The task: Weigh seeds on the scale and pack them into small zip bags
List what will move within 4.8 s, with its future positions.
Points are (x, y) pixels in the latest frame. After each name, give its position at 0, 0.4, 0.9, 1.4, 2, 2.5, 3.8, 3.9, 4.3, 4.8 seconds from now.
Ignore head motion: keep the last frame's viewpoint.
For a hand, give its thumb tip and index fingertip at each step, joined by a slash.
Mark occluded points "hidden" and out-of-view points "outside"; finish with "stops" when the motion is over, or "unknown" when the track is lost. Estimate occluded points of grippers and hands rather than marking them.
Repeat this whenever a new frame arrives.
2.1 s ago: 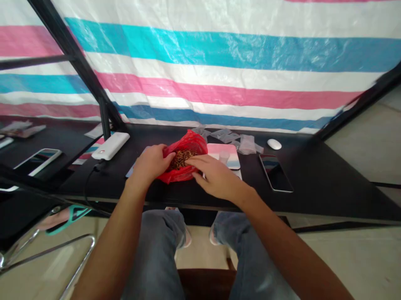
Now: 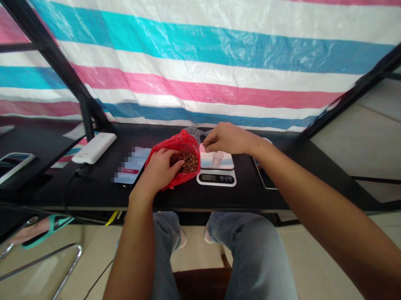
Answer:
left hand: (183, 160)/(181, 153) (185, 159)/(183, 154) (187, 158)/(184, 154) (187, 158)/(185, 154) (200, 160)/(201, 159) (202, 161)/(201, 161) (178, 159)/(178, 155) (177, 157)/(178, 153) (184, 156)/(187, 153) (219, 150)/(223, 152)
right hand: (208, 149)/(204, 152) (219, 154)/(215, 155) (220, 155)/(218, 154) (219, 157)/(217, 154) (217, 149)/(214, 151) (213, 150)/(212, 150) (245, 147)/(238, 151) (245, 147)/(238, 152) (242, 147)/(236, 154) (241, 148)/(236, 155)

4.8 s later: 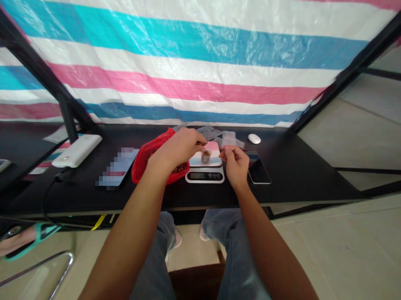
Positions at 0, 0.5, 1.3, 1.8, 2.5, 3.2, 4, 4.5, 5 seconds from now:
left hand: (204, 148)/(209, 149) (203, 151)/(206, 156) (208, 150)/(211, 154) (210, 133)/(207, 132) (164, 132)/(171, 137) (173, 137)/(178, 140) (175, 167)/(175, 159) (172, 164)/(175, 162) (173, 163)/(174, 161)
right hand: (226, 144)/(222, 153) (226, 145)/(222, 153) (224, 147)/(220, 153) (198, 146)/(203, 137) (165, 146)/(157, 146) (200, 145)/(197, 145) (205, 151)/(202, 152) (208, 146)/(201, 146) (212, 140)/(205, 138)

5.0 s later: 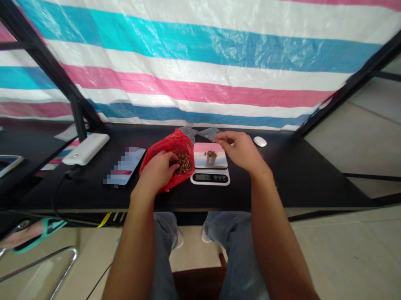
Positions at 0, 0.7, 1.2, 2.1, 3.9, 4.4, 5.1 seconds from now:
left hand: (179, 164)/(180, 162) (177, 161)/(178, 163) (177, 160)/(179, 162) (202, 150)/(201, 152) (179, 164)/(180, 165) stops
right hand: (219, 141)/(212, 140) (207, 152)/(204, 155) (216, 151)/(214, 153) (195, 154)/(189, 148) (216, 152)/(210, 146) (216, 152)/(212, 150) (219, 152)/(213, 154)

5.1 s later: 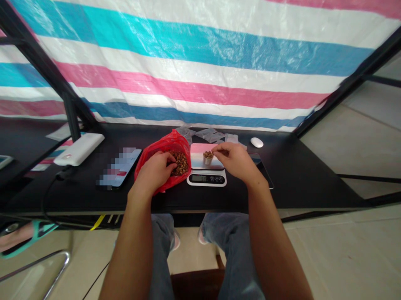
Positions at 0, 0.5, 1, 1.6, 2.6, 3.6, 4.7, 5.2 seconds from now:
small clear plastic cup: (207, 158) (207, 158) (207, 158) (207, 158) (205, 161) (197, 155) (208, 158) (208, 158)
small translucent zip bag: (231, 138) (231, 143) (245, 127) (183, 155) (190, 162) (186, 159) (173, 147) (177, 147)
left hand: (175, 164)/(175, 165) (174, 160)/(175, 161) (183, 150)/(181, 142) (196, 161)/(191, 145) (200, 168)/(199, 153) (201, 166)/(197, 146) (182, 146)/(175, 134) (188, 147)/(178, 132)
right hand: (215, 152)/(210, 155) (240, 150)/(232, 149) (249, 132)/(248, 130) (218, 141)/(216, 136) (203, 166)/(194, 157) (196, 157)/(193, 148) (219, 148)/(219, 140) (230, 149)/(224, 143)

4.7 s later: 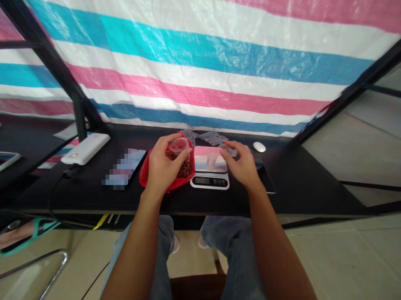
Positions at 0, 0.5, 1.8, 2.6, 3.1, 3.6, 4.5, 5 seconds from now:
small translucent zip bag: (179, 149) (184, 149) (230, 155) (234, 157) stops
left hand: (188, 148)/(181, 136) (193, 149)/(184, 135) (179, 169)/(186, 155) (179, 158)/(182, 160) (177, 158)/(180, 159) (198, 151)/(199, 155) (213, 155)/(216, 153) (213, 156)/(216, 155)
right hand: (223, 151)/(223, 143) (233, 153)/(227, 146) (234, 146)/(246, 140) (238, 148)/(238, 148) (236, 149)/(234, 152) (234, 150)/(231, 154) stops

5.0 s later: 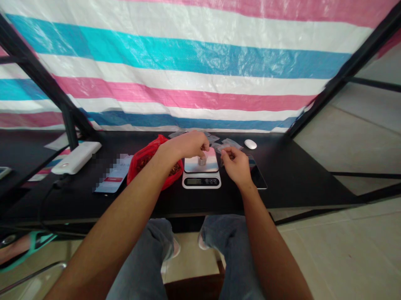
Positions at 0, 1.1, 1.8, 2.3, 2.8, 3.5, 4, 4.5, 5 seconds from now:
left hand: (202, 156)/(206, 155) (203, 154)/(214, 156) (204, 155)/(214, 153) (169, 169)/(177, 164) (170, 169)/(177, 166) (178, 158)/(182, 161) (203, 154)/(207, 157) (202, 155)/(209, 154) (203, 157)/(212, 154)

